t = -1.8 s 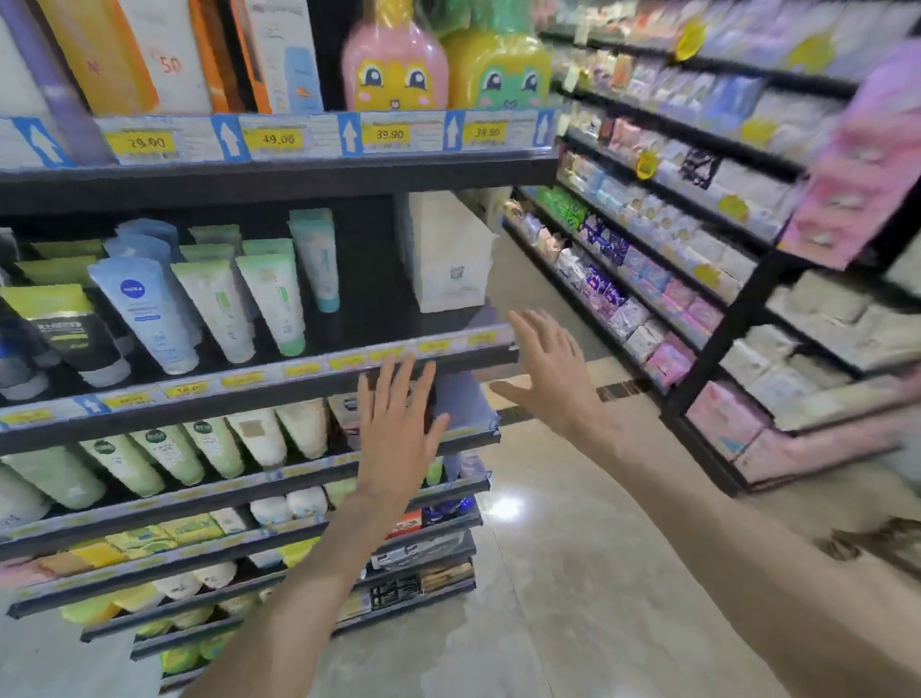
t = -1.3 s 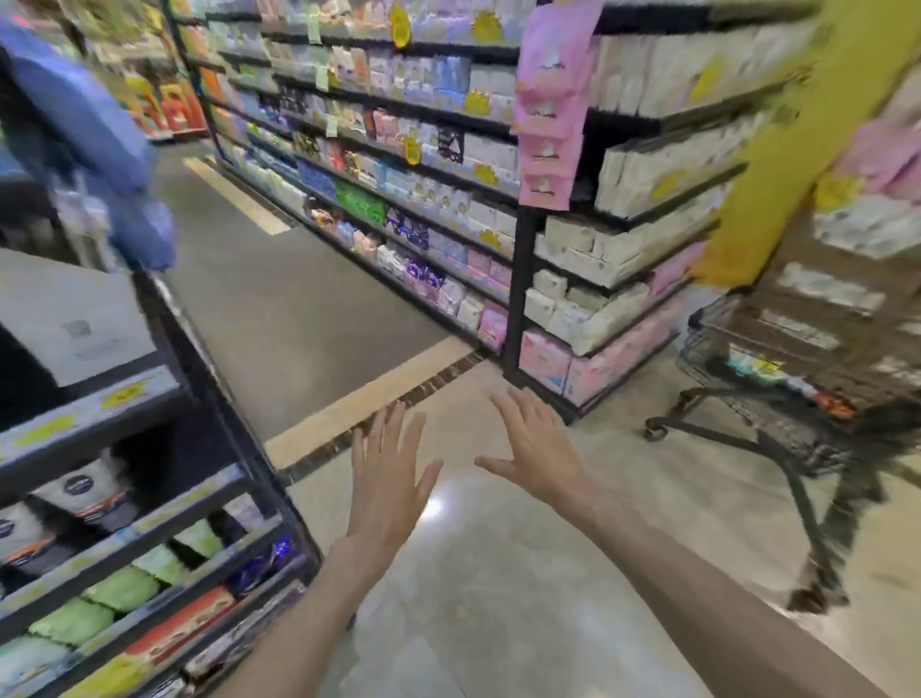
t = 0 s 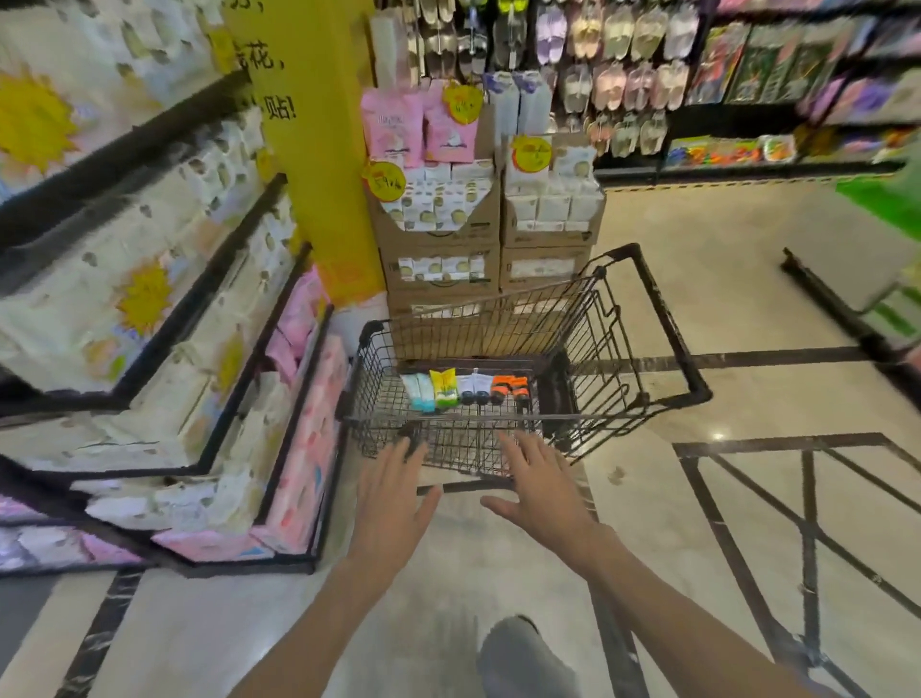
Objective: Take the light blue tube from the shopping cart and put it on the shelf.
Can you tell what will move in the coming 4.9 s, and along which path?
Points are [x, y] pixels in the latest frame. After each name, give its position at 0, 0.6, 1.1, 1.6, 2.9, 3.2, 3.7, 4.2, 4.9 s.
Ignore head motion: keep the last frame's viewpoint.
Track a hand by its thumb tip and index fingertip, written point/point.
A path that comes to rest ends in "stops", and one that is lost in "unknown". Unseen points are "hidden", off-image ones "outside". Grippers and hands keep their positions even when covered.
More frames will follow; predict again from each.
light blue tube: [413, 391] [413, 391] [413, 391] [409, 392] [389, 413] [389, 414] [397, 409] [407, 378] [331, 490]
light blue tube: [426, 391] [426, 391] [426, 391] [426, 391] [423, 393] [424, 396] [431, 405] [440, 374] [356, 449]
left hand: [436, 482]/[422, 444] [436, 352]/[424, 343] [425, 379]/[420, 376] [417, 393]/[408, 393] [396, 410]/[385, 408] [394, 411]/[384, 412] [401, 405]/[391, 407] [415, 377]/[406, 376] [353, 483]/[330, 494]
right hand: [480, 494]/[503, 432] [468, 361]/[482, 334] [459, 372]/[473, 367] [461, 398]/[474, 393] [416, 408]/[430, 398] [414, 396]/[425, 403] [429, 404]/[434, 407] [441, 375]/[444, 376] [378, 450]/[374, 447]

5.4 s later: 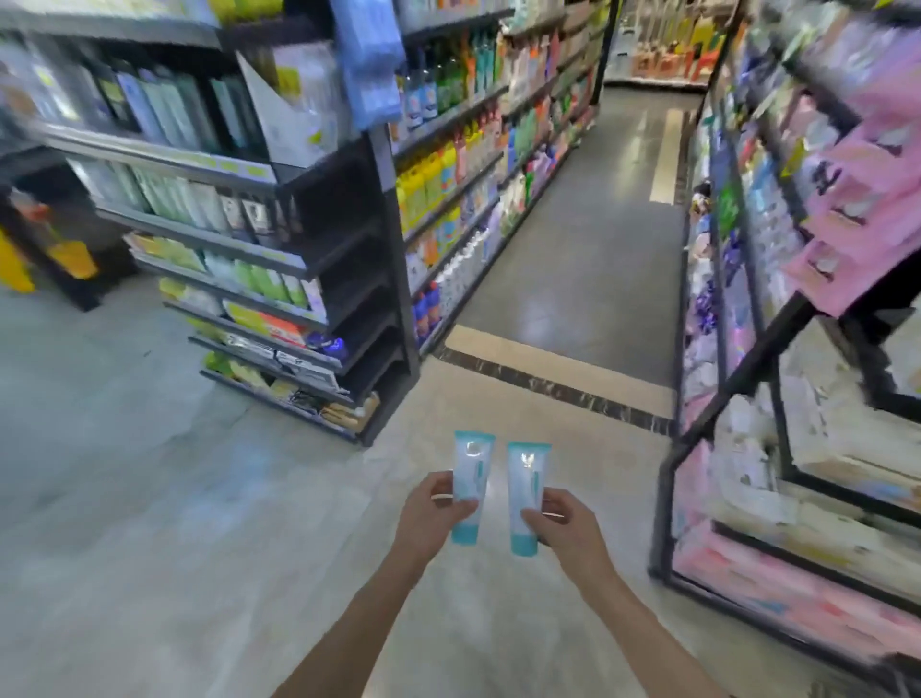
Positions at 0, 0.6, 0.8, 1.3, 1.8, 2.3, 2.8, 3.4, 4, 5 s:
light blue tube: [471, 484] [201, 385] [166, 327] [144, 236] [134, 147] [142, 126] [143, 134] [135, 134] [136, 115] [181, 113]
light blue tube: [527, 494] [256, 372] [214, 316] [180, 232] [179, 146] [205, 112] [216, 120] [221, 118] [191, 86] [191, 86]
left hand: [476, 502]/[462, 482] [215, 398]/[201, 390] [180, 343]/[167, 333] [156, 251]/[146, 243] [151, 163]/[151, 157] [157, 147]/[158, 136] [160, 155]/[160, 144] [152, 155]/[152, 144] [157, 138]/[160, 123] [164, 164]/[163, 142]
right hand: [525, 517]/[532, 501] [261, 387]/[269, 373] [221, 333]/[225, 319] [186, 246]/[191, 237] [178, 154]/[191, 150] [199, 122]/[216, 116] [212, 130]/[226, 124] [214, 132]/[231, 126] [159, 117]/[162, 111] [199, 127]/[210, 121]

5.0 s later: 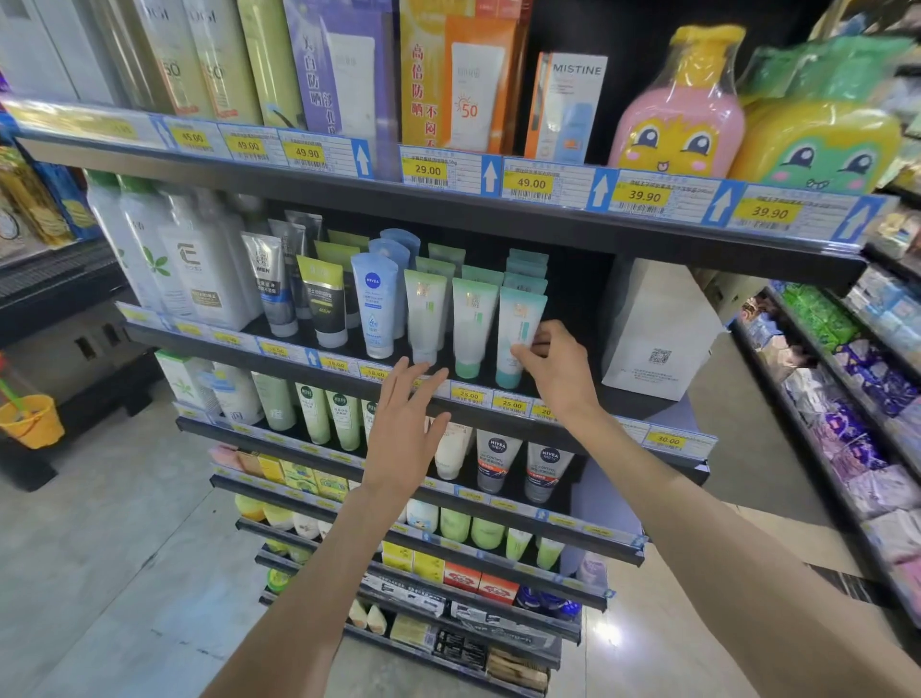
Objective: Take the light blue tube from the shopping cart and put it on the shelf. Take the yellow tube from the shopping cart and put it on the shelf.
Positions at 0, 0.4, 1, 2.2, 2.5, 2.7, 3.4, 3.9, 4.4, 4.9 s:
left hand: [442, 410]/[440, 370] [447, 415]/[439, 369] [553, 472]/[545, 415] outside unknown
right hand: [517, 348]/[529, 334] [515, 356]/[534, 335] [616, 458]/[649, 396] unknown

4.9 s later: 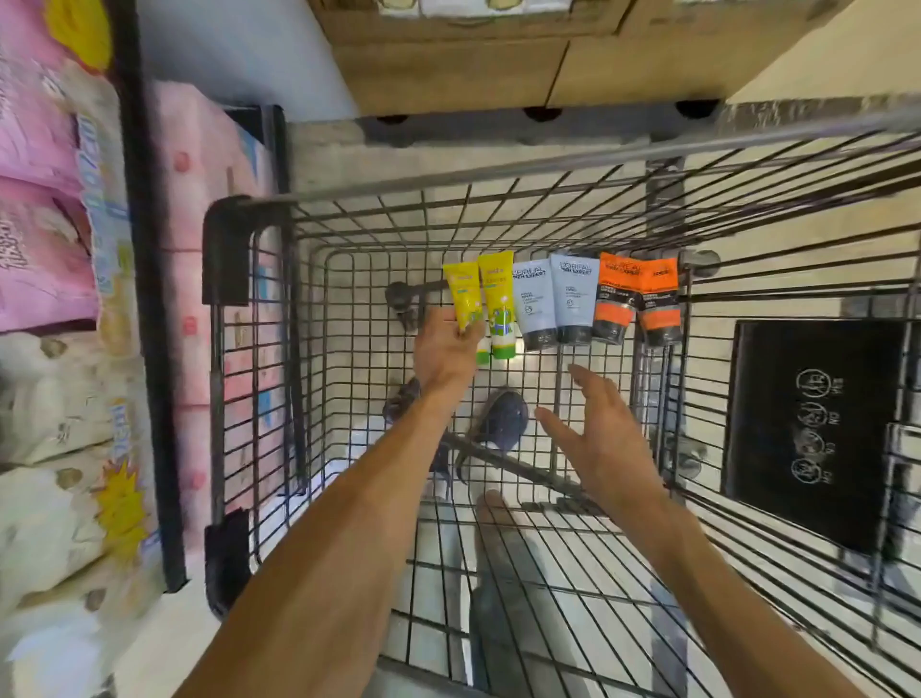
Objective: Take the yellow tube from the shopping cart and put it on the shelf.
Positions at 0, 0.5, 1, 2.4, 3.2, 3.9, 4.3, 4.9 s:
yellow tube with green cap: [466, 302] [393, 384] [382, 398] outside outside outside outside hidden
yellow tube with green cap: [499, 302] [498, 295] [486, 295] [598, 688] outside outside hidden hidden
left hand: [486, 317]/[468, 325] [406, 400]/[387, 391] [393, 412]/[373, 402] outside outside outside unknown
right hand: [543, 410]/[574, 367] [494, 319]/[525, 297] [484, 326]/[511, 298] outside outside outside unknown

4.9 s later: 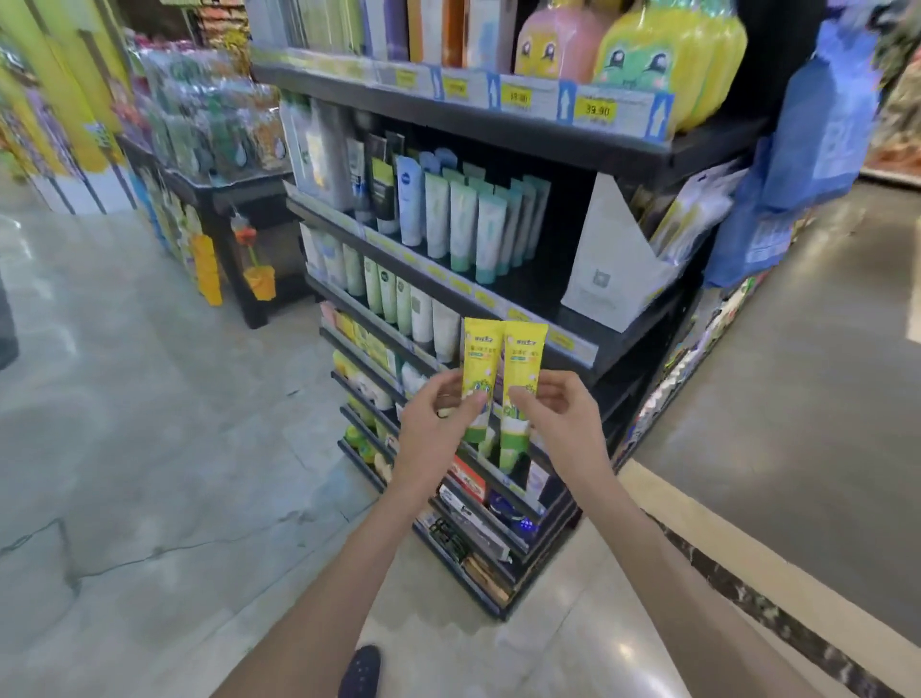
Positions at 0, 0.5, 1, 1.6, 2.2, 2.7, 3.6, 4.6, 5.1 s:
yellow tube with green cap: [479, 374] [449, 252] [427, 240] [427, 242] [441, 233] [481, 232] [496, 234] [503, 245] hidden
yellow tube with green cap: [520, 379] [512, 259] [525, 251] [540, 246] [543, 216] [543, 216] [543, 216] [543, 216] hidden
left hand: [485, 392]/[470, 373] [465, 282]/[465, 268] [453, 279]/[449, 257] [452, 278]/[452, 259] [466, 272]/[474, 255] [448, 287]/[451, 270] [446, 293]/[451, 271] [558, 488]/[580, 438] outside
right hand: [514, 386]/[530, 377] [500, 264]/[521, 264] [515, 260]/[533, 253] [526, 256]/[546, 255] [477, 240]/[487, 234] [516, 242]/[525, 234] [513, 267]/[522, 261] [595, 535]/[675, 512] outside

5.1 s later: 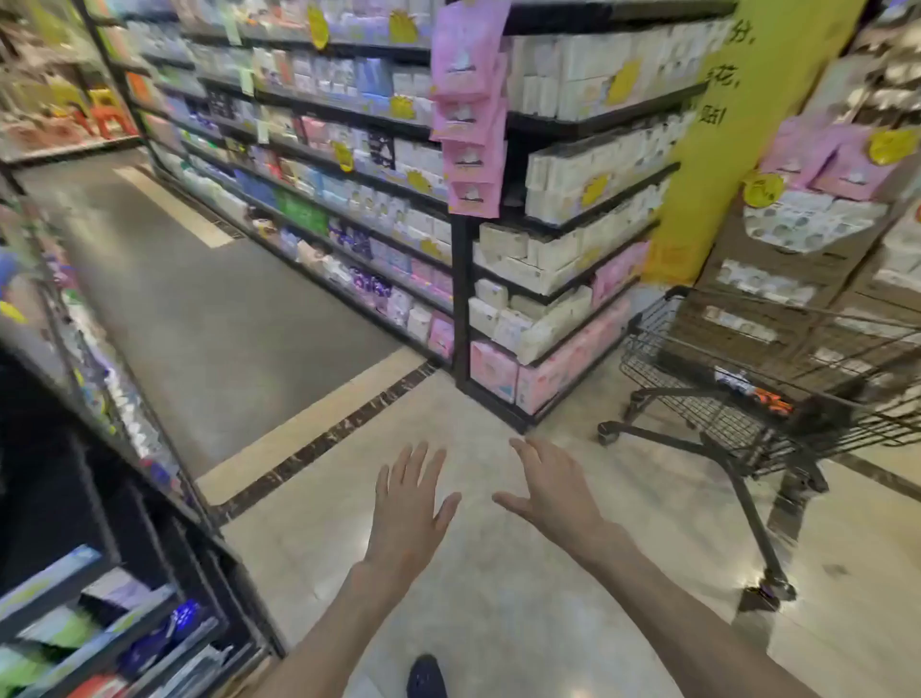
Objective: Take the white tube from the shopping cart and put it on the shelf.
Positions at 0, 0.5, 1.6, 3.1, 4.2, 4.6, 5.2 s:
white tube with dark cap: [724, 379] [724, 379] [724, 379] [727, 372] [683, 361] [689, 358] [726, 329]
white tube with dark cap: [740, 386] [740, 386] [740, 386] [740, 386] [736, 386] [725, 392] [770, 352]
left hand: [455, 489]/[441, 450] [622, 410]/[614, 392] [736, 310]/[736, 299] [734, 382]/[718, 376] [687, 368]/[678, 364] [689, 366]/[683, 358] [722, 335]/[715, 332]
right hand: [492, 494]/[514, 440] [653, 431]/[691, 405] [753, 324]/[784, 322] [755, 381]/[773, 394] [729, 388]/[747, 395] [718, 393]/[730, 400] [765, 352]/[773, 360]

